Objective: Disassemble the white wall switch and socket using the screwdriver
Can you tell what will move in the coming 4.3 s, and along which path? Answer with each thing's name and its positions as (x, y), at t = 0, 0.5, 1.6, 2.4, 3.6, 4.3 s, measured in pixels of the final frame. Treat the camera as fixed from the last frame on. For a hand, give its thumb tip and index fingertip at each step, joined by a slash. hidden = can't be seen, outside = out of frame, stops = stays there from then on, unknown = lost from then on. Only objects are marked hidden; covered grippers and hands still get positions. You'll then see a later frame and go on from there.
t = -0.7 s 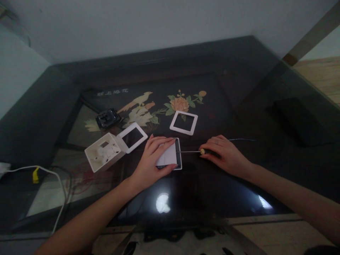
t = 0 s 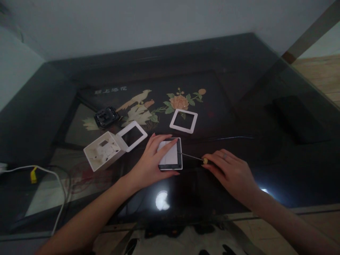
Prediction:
yellow and black screwdriver: (208, 162) (217, 163) (212, 162) (221, 149) (217, 147) (210, 152)
white switch box with black mechanism: (169, 154) (174, 163) (173, 164) (176, 171) stops
white rectangular rocker cover: (173, 154) (177, 164) (176, 169) (171, 128) (177, 134) (177, 134)
white rectangular rocker cover: (164, 154) (168, 164) hidden (168, 170) stops
left hand: (178, 172)/(178, 139) (184, 181)/(183, 148) (173, 171)/(189, 156) (176, 126)/(179, 125) (170, 138)/(177, 129) (175, 185)/(173, 153)
right hand: (206, 162)/(202, 159) (224, 160)/(212, 159) (209, 164)/(204, 161) (218, 150)/(212, 148) (221, 150)/(207, 140) (222, 144)/(229, 139)

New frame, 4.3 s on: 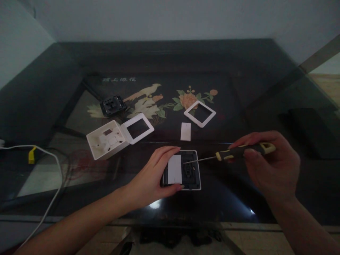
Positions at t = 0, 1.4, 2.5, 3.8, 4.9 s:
yellow and black screwdriver: (225, 155) (213, 155) (246, 152) (236, 161) (205, 133)
white switch box with black mechanism: (182, 170) (184, 166) (184, 166) (183, 166) (182, 159)
white rectangular rocker cover: (175, 169) (176, 167) (174, 129) stops
left hand: (179, 185)/(182, 151) (183, 183)/(182, 151) (169, 147)/(179, 145) (171, 144)/(179, 145) (183, 179)/(185, 142)
right hand: (241, 148)/(249, 143) (220, 143)/(224, 146) (269, 141)/(285, 133) (247, 154)/(267, 148) (198, 125)/(184, 104)

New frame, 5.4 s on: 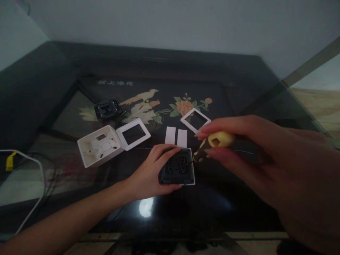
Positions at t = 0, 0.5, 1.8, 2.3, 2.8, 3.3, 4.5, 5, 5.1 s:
yellow and black screwdriver: (203, 149) (203, 165) (204, 154) (203, 151) (203, 151) (206, 151) (208, 151) (207, 154) (206, 160)
right hand: (210, 139)/(201, 135) (205, 166)/(204, 159) (207, 147)/(198, 137) (213, 145)/(199, 129) (214, 146)/(192, 125) (220, 144)/(200, 120) (216, 151)/(195, 128) (222, 155)/(196, 138) (214, 160)/(192, 147)

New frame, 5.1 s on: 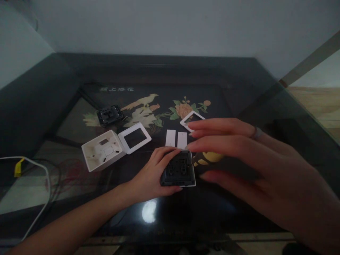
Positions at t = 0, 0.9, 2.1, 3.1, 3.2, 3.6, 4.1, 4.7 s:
right hand: (210, 160)/(189, 149) (199, 169)/(191, 150) (208, 155)/(190, 137) (202, 158)/(191, 139) (196, 157)/(191, 138) (199, 166)/(192, 142) (202, 154)/(197, 143) (212, 154)/(189, 138)

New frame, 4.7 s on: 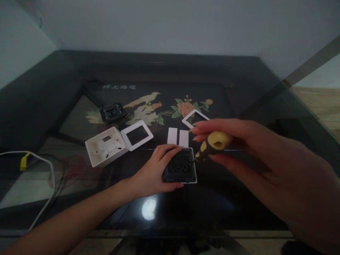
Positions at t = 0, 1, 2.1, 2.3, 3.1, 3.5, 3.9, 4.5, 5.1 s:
yellow and black screwdriver: (204, 149) (204, 150) (201, 152) (203, 147) (202, 149) (203, 151) (201, 153) (202, 151) (197, 147)
right hand: (215, 150)/(193, 134) (208, 152)/(192, 133) (198, 153)/(190, 136) (212, 150)/(194, 128) (200, 149)/(192, 133) (199, 151)/(193, 135) (197, 158)/(191, 138) (198, 153)/(192, 139) (200, 150)/(184, 123)

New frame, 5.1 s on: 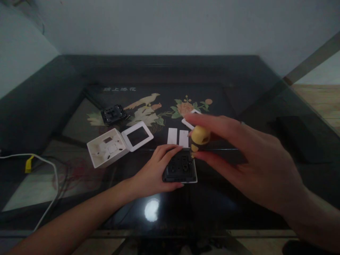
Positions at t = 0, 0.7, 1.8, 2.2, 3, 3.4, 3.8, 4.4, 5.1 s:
yellow and black screwdriver: (195, 146) (194, 149) (157, 140) (160, 140) (163, 145) (168, 147) (173, 145) (170, 138) (169, 147)
white switch box with black mechanism: (180, 165) (180, 172) (182, 164) stops
left hand: (182, 186)/(184, 148) (170, 154)/(172, 125) (158, 135)/(165, 114) (161, 135)/(167, 115) (164, 146)/(175, 121) (168, 153)/(186, 130) (186, 149)/(196, 126) (170, 146)/(193, 110) (174, 152)/(189, 133)
right hand: (198, 148)/(182, 123) (190, 153)/(205, 121) (185, 180)/(180, 152) (186, 180)/(181, 151) (185, 180)/(180, 152) stops

